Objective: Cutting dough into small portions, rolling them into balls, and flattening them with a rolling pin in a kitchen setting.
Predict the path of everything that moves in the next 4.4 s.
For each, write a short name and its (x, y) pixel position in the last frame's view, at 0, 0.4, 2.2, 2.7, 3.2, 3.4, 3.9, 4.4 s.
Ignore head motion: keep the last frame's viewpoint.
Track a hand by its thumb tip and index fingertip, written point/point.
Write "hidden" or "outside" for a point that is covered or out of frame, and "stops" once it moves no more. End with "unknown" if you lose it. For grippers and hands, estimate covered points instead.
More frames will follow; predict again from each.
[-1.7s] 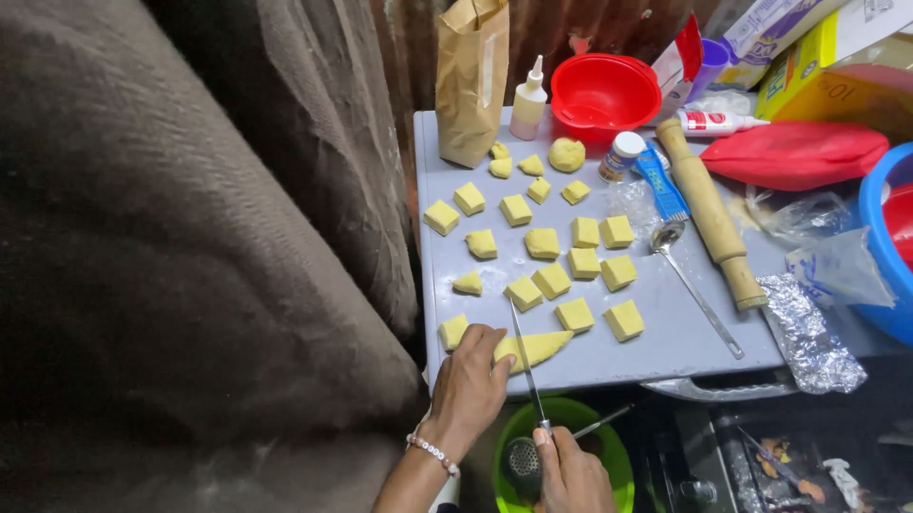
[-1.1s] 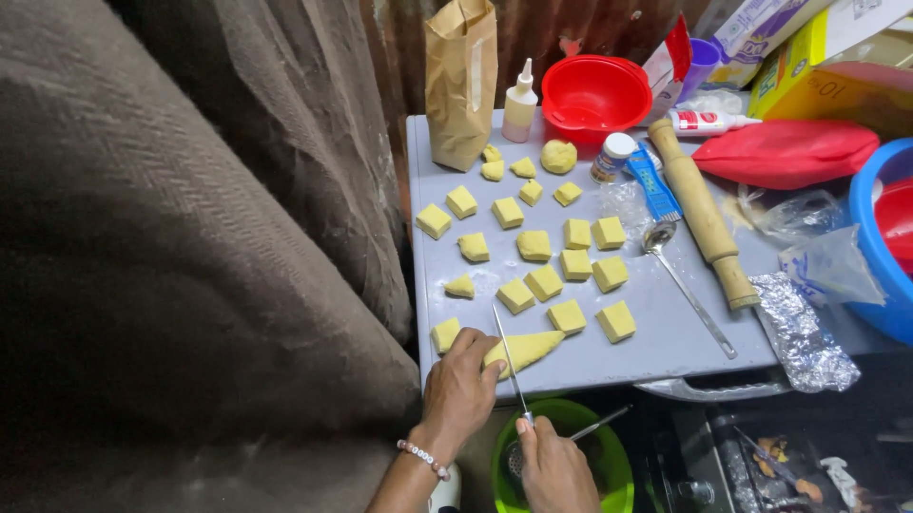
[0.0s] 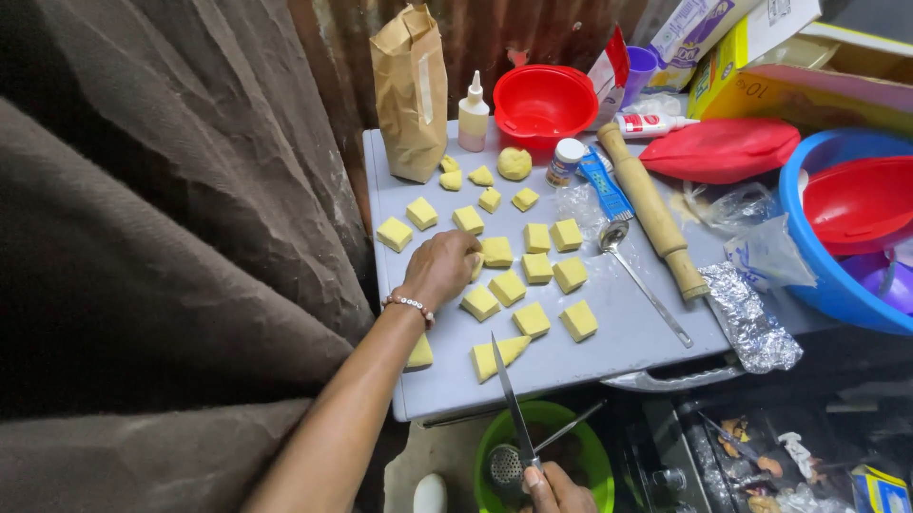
black-handled knife: (515, 413) (529, 389) hidden hidden (602, 382) (640, 332) (641, 289) (649, 294)
tapered dough piece: (499, 355) (504, 355) (523, 353) (418, 266) (413, 277) stops
left hand: (471, 256)/(475, 249) (493, 353)/(487, 340) (520, 360)/(514, 351) (430, 274)/(424, 262) (403, 251)/(413, 219) (416, 215)/(437, 198) (499, 159)/(507, 143) (528, 171)/(523, 148)
right hand: (533, 471)/(526, 495) (543, 441)/(537, 464) unknown

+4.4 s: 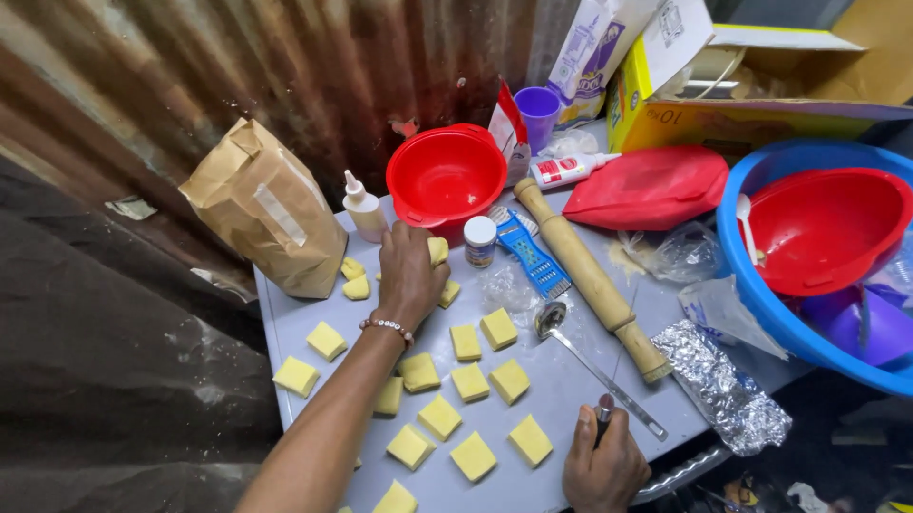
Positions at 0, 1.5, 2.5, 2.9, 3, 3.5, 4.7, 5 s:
black-handled knife: (606, 392) (675, 326) (674, 343) stops
dough ball: (434, 251) outside outside outside outside (592, 493) outside outside
left hand: (443, 265)/(431, 240) (502, 512)/(493, 467) (545, 476)/outside outside/(620, 497) outside (546, 484)/(572, 485) (568, 501)/(548, 462) (556, 503)/(545, 446)
right hand: (585, 413)/(599, 416) (692, 370)/(699, 341) (606, 453)/outside (639, 440)/(571, 433) (639, 437)/(579, 428) (626, 457)/(605, 472) outside/(602, 507) outside

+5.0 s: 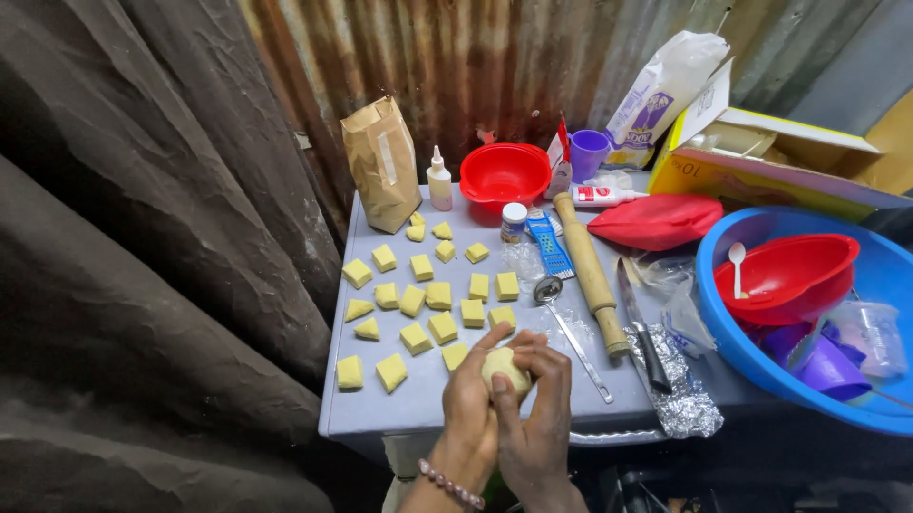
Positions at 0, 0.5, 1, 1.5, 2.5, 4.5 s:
dough ball: (504, 372) (529, 409) (504, 407) (517, 419) (469, 404) (443, 380)
left hand: (494, 348)/(503, 326) (523, 369)/(564, 419) (499, 393)/(516, 394) (531, 390)/(547, 389) (472, 385)/(485, 390) (433, 382)/(438, 393)
right hand: (508, 377)/(515, 363) (541, 339)/(547, 387) (518, 388)/(507, 382) (537, 370)/(506, 386) (489, 351)/(482, 336) (389, 290)/(391, 275)

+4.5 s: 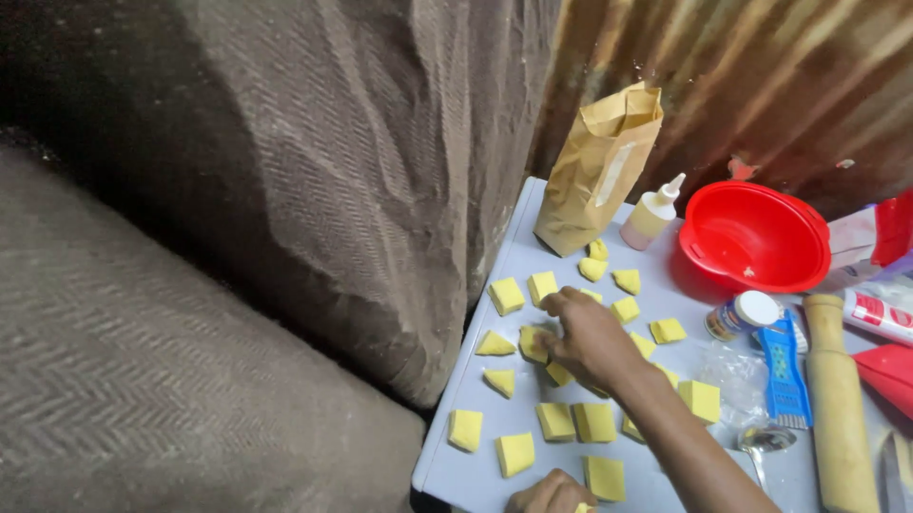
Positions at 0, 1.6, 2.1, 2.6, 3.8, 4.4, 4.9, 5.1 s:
dough ball: (582, 507) hidden hidden hidden outside outside outside outside
small triangular dough piece: (499, 382) (499, 382) (503, 384) (533, 335) (528, 326) stops
rough dough chunk: (535, 342) (563, 336) stops
right hand: (538, 336)/(544, 312) (571, 349)/(569, 325) (515, 403)/(504, 366) (535, 348)/(548, 339) outside outside outside outside

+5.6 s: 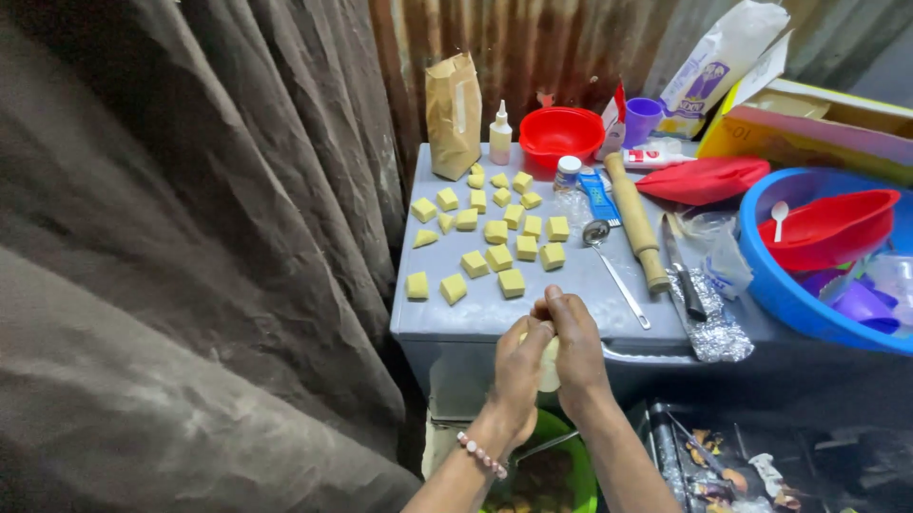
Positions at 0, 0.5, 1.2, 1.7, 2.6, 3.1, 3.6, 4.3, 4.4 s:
dough ball: (548, 363) (554, 341) (468, 302) (460, 304) (448, 304) (449, 307) stops
dough cube: (417, 285) (417, 285) (417, 285) (417, 285) (417, 285) (433, 253) (443, 246) stops
dough cube: (452, 288) (452, 288) (452, 288) (452, 288) (452, 288) (452, 288) (455, 281) (468, 262) (468, 262)
left hand: (554, 325)/(560, 337) (557, 297)/(570, 326) (468, 283)/(483, 272) (460, 296)/(468, 307) (445, 294)/(456, 297) (448, 295)/(458, 297) (441, 293)/(455, 299) (449, 295)/(461, 297) (450, 295)/(462, 297)
right hand: (557, 288)/(546, 304) (568, 258)/(538, 280) (485, 251)/(474, 269) (482, 252)/(486, 250) (426, 267)/(422, 253) (438, 258)/(439, 250) (462, 291)/(451, 280) (521, 250)/(522, 239) (551, 257)/(552, 238)

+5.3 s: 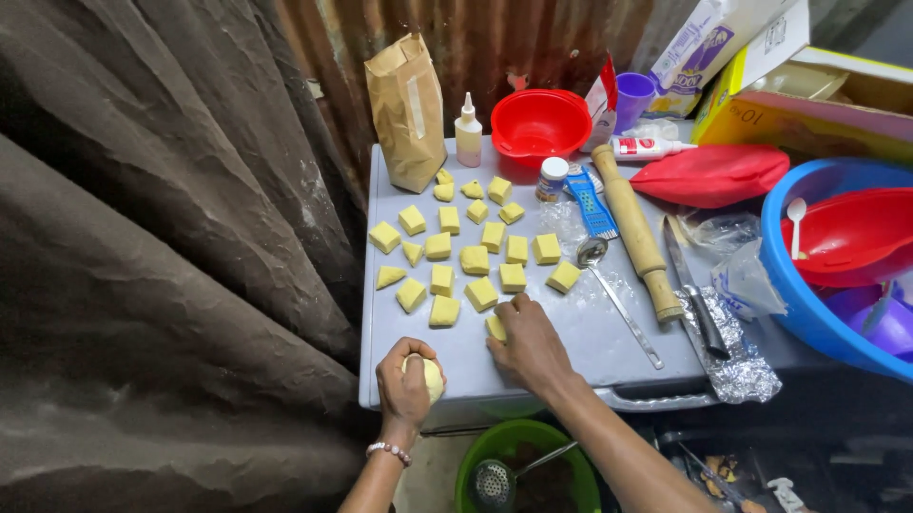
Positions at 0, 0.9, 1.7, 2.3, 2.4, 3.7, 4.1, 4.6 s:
dough ball: (427, 379) (502, 371) (534, 362) (505, 345) (502, 344) (511, 365) stops
dough cube: (496, 328) (591, 287) stops
left hand: (418, 360)/(431, 362) (490, 337)/(508, 315) (527, 348)/(527, 323) (506, 349)/(507, 332) (505, 346)/(507, 329) (472, 349)/(473, 329) (465, 334)/(469, 326) (469, 332)/(473, 321)
right hand: (488, 339)/(499, 317) (509, 334)/(500, 314) (518, 306)/(539, 347) (516, 311)/(517, 349) (511, 307)/(518, 345) (471, 309)/(491, 323) (469, 317)/(491, 330) (474, 305)/(496, 328)

